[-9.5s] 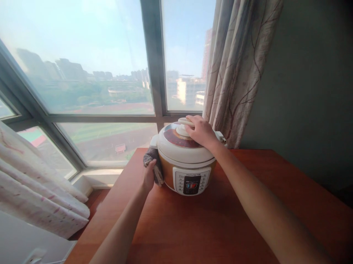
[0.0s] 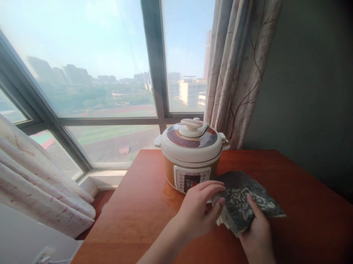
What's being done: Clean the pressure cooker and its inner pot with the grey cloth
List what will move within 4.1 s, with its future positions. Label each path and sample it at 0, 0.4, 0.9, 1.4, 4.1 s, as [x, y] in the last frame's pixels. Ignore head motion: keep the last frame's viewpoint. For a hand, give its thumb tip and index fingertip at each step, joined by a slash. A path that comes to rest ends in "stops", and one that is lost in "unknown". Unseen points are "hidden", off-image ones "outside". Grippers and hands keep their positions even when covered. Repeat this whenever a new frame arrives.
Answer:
grey cloth: [245, 199] [218, 183] [209, 201] [171, 212] hidden
left hand: [224, 202]/[230, 191] [172, 154]/[175, 139] [176, 154]/[179, 141] [177, 156]/[179, 141] [168, 149]/[177, 143]
right hand: [245, 191]/[242, 187] [208, 184]/[212, 181] [209, 198]/[206, 194] [182, 203]/[171, 201] unknown

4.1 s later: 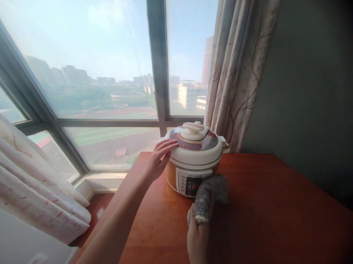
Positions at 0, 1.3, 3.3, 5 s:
grey cloth: hidden [240, 148] hidden [161, 142]
round pressure cooker lid: [194, 139] [194, 139] [192, 141] [287, 170]
left hand: [171, 152]/[180, 145] [164, 164]/[163, 155] unknown

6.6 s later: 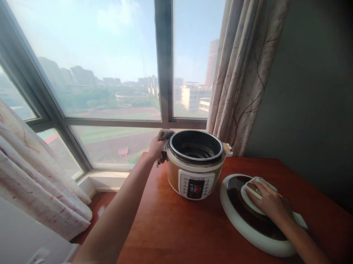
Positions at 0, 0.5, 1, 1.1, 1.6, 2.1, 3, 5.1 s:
grey cloth: [163, 142] [164, 142] [164, 142] [164, 142] [163, 142] [165, 140] [167, 136] [167, 106]
white and gold pressure cooker body: [194, 175] [194, 175] [194, 175] [194, 175] [194, 174] [194, 169] [193, 159] [195, 155]
dark inner pot: [196, 146] [196, 146] [196, 146] [196, 146] [195, 145] [194, 142] [194, 135] [196, 118]
right hand: [248, 189]/[250, 182] [247, 188]/[250, 181] [230, 151]/[227, 148] [223, 146]/[222, 143] [221, 145]/[221, 140] [222, 142]/[218, 138] [218, 135]/[216, 132] [222, 112]/[219, 112]

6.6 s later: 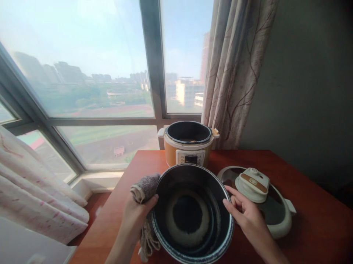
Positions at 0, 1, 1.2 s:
grey cloth: [146, 205] [147, 176] [200, 179]
left hand: [161, 192]/[156, 177] [174, 168]/[163, 156] [209, 186]/[202, 162]
right hand: [225, 198]/[223, 187] [218, 207]/[200, 179] [232, 214]/[200, 169]

